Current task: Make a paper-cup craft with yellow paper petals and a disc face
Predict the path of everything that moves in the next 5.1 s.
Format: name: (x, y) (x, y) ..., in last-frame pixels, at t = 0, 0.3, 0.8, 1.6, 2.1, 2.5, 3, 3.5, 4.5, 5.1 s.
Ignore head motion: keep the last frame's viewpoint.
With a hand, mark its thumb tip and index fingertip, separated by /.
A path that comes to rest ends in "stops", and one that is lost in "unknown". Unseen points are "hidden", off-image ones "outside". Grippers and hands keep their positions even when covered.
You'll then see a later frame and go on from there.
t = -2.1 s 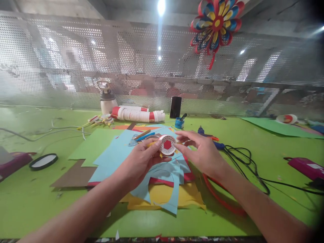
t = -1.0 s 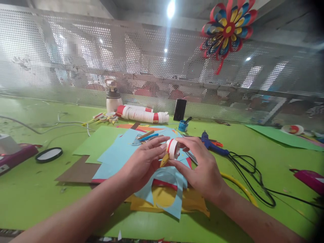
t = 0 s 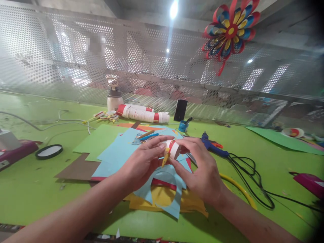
right hand: (175, 159)/(175, 143) (175, 160)/(175, 144) (176, 160)/(176, 143) (175, 159)/(175, 143) (176, 161)/(176, 144) (177, 163)/(175, 148) (175, 164)/(173, 152) (176, 164)/(171, 153) (176, 164)/(169, 154) (176, 165)/(170, 155)

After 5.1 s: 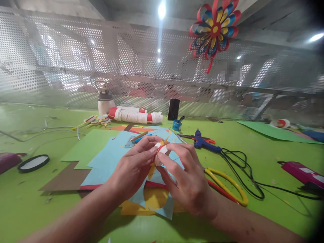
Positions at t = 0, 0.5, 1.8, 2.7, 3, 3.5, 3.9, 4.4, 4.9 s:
paper-cup turtle craft with yellow paper limbs: (160, 153) (160, 153) (159, 154) (162, 162) (163, 166) (165, 155) stops
left hand: (157, 147)/(162, 142) (157, 148)/(163, 142) (157, 146)/(162, 142) (162, 145)/(169, 141) (163, 147)/(169, 150) (167, 152)/(169, 151) (167, 155)/(170, 149) (169, 157)/(171, 150) (164, 149)/(169, 148)
right hand: (166, 166)/(158, 156) (166, 166)/(159, 154) (164, 167)/(158, 155) (170, 151)/(166, 148) (167, 161)/(163, 159) (170, 151)/(166, 152) (173, 154)/(168, 149) (172, 155)/(169, 151) (176, 145)/(170, 151)

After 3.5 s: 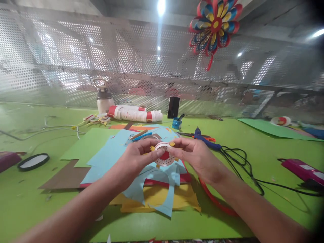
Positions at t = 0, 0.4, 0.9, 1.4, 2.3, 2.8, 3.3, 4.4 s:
right hand: (169, 149)/(166, 150) (172, 151)/(167, 147) (171, 153)/(168, 149) (175, 142)/(169, 149) (170, 154)/(166, 141) (169, 160)/(166, 144) (174, 160)/(173, 144) (176, 163)/(180, 155)

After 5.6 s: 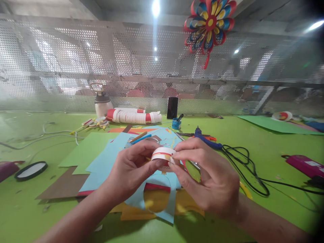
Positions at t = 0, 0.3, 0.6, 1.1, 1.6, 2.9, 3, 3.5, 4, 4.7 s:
paper-cup turtle craft with yellow paper limbs: (164, 157) (164, 158) (164, 159) (166, 161) (166, 162) (158, 155) (157, 156) (157, 157) (157, 157) (162, 155)
left hand: (165, 161)/(167, 152) (164, 159)/(168, 152) (163, 159)/(167, 153) (166, 156)/(170, 152) (167, 156)/(170, 156) (158, 146)/(163, 147) (158, 146)/(164, 149) (157, 147)/(163, 160) (158, 148)/(162, 157) (143, 134)/(160, 137)
right hand: (176, 169)/(173, 163) (173, 165)/(174, 153) (173, 164)/(172, 151) (173, 160)/(169, 150) (171, 159)/(169, 150) (170, 151)/(172, 156) (170, 151)/(172, 158) (170, 152)/(171, 158) (173, 143)/(171, 148) (169, 152)/(169, 142)

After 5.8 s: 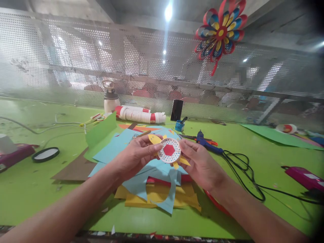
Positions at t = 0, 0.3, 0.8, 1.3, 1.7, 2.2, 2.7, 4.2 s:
paper-cup turtle craft with yellow paper limbs: (169, 151) (170, 151) (170, 150) (166, 146) (168, 152) (173, 164) (173, 166) (171, 161)
left hand: (164, 145)/(167, 138) (164, 145)/(169, 137) (163, 144)/(169, 136) (160, 141)/(166, 135) (163, 146)/(167, 143) (172, 161)/(174, 150) (171, 162)/(172, 147) (164, 154)/(164, 153)
right hand: (178, 142)/(176, 149) (181, 142)/(178, 150) (181, 143)/(179, 152) (195, 131)/(180, 145) (185, 136)/(174, 148) (173, 148)/(176, 160) (172, 148)/(174, 159) (179, 156)/(175, 152)

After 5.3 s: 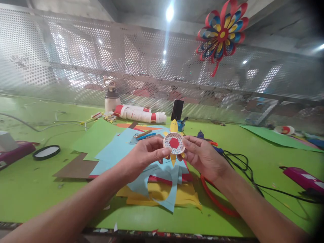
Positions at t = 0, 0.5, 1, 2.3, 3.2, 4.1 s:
paper-cup turtle craft with yellow paper limbs: (174, 144) (173, 146) (175, 142) (162, 137) (166, 139) (167, 140)
left hand: (171, 150)/(171, 152) (174, 158)/(168, 156) (166, 147)/(172, 148) (159, 135)/(165, 140) (162, 136)/(167, 141) (163, 137)/(166, 143)
right hand: (182, 141)/(181, 144) (181, 141)/(177, 147) (184, 141)/(182, 145) (175, 149)/(169, 153) (166, 158)/(170, 166) (167, 157)/(168, 163)

